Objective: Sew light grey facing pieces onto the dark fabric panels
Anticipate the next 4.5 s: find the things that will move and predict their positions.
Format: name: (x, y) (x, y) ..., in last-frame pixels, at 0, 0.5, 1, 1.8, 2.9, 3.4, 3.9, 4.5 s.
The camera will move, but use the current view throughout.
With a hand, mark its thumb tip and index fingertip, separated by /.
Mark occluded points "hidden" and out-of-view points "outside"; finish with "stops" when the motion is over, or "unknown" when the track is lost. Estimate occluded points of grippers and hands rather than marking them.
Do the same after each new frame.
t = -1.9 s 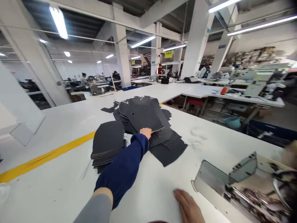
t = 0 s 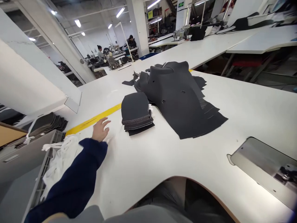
large dark fabric panel: (177, 101) (177, 101) (180, 103) (185, 115) (190, 113) (192, 111) (197, 115) (195, 115)
light grey facing piece with dark back: (135, 105) (136, 103) (145, 88) (221, 154) (218, 141) (222, 139) (230, 150) (229, 149)
left hand: (108, 126)/(112, 122) (137, 118)/(138, 111) (163, 95)/(162, 99) (264, 199)/(278, 193) (276, 177)/(270, 171) (282, 175)/(283, 175) (240, 189)/(257, 194) (248, 185)/(261, 193)

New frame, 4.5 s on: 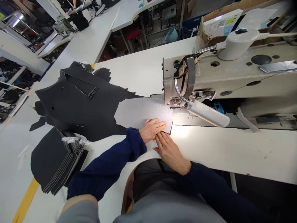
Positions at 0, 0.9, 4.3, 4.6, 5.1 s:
light grey facing piece with dark back: (142, 115) (141, 104) hidden hidden hidden
light grey facing piece with dark back: (49, 154) (49, 154) (49, 154) (49, 154) (42, 152)
left hand: (158, 130)/(166, 127) (166, 114)/(168, 111) (103, 136)/(98, 124) (67, 159)/(56, 151) (49, 165)/(56, 153)
right hand: (155, 147)/(155, 135) (159, 128)/(158, 121) (146, 132)/(142, 127) (90, 121)/(82, 121) (98, 107)/(98, 110)

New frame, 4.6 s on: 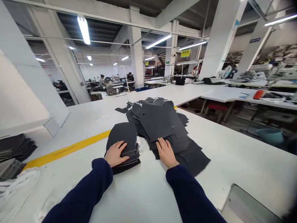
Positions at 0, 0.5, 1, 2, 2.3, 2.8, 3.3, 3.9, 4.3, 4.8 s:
large dark fabric panel: (155, 119) (160, 120) (176, 141) (185, 167) (174, 157) (179, 154) (181, 157) (189, 163) (188, 161) (186, 160)
light grey facing piece with dark back: (123, 137) (122, 135) (166, 158) (204, 213) (192, 182) (203, 180) (205, 183) (211, 197) (211, 191) (213, 186)
left hand: (128, 157)/(127, 144) (121, 149)/(126, 145) (202, 210)/(199, 212) outside outside outside outside outside outside outside
right hand: (162, 149)/(156, 143) (172, 145)/(168, 145) outside outside outside outside outside outside outside outside

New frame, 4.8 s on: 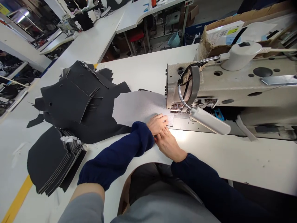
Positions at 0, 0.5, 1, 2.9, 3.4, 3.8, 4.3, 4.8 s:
large dark fabric panel: (102, 115) (102, 113) (103, 115) outside hidden hidden hidden hidden
light grey facing piece with dark back: (141, 109) (140, 103) (140, 101) outside hidden hidden hidden hidden
large dark fabric panel: (66, 99) (66, 99) (66, 99) (66, 99) (66, 99) (66, 99) (64, 93) (94, 108)
light grey facing piece with dark back: (46, 155) (46, 155) (46, 155) (46, 155) (46, 155) (46, 155) (46, 148) hidden
left hand: (164, 126)/(166, 126) (168, 114)/(167, 114) (165, 113)/(167, 112) outside (182, 197)/(190, 189) (82, 158)/(80, 147) (58, 161)/(55, 153) unknown
right hand: (155, 137)/(156, 131) (160, 127)/(157, 123) (172, 134)/(168, 127) unknown

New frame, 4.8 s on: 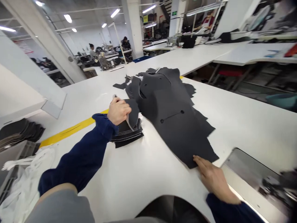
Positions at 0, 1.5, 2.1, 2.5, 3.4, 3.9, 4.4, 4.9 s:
large dark fabric panel: (174, 115) (167, 125) (169, 124) (175, 126) (176, 125) (175, 124) (176, 121) (176, 121)
light grey facing piece with dark back: hidden (198, 146) (203, 144) (212, 157) (215, 155) (218, 152) (222, 146) (223, 145)
right hand: (207, 168)/(194, 158) outside/(229, 222) outside/(235, 221) outside/(237, 221) (214, 206)/(224, 198) (224, 199)/(231, 191) (233, 191)/(237, 182) (235, 190)/(238, 181)

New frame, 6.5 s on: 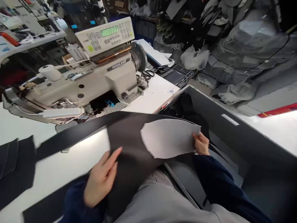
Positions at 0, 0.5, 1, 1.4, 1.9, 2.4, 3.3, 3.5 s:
light grey facing piece with dark back: outside outside outside outside hidden hidden (47, 161) (46, 161)
left hand: (114, 165)/(121, 149) (143, 149)/(146, 139) outside outside outside outside (89, 129)/(86, 127) (86, 128)/(86, 128)

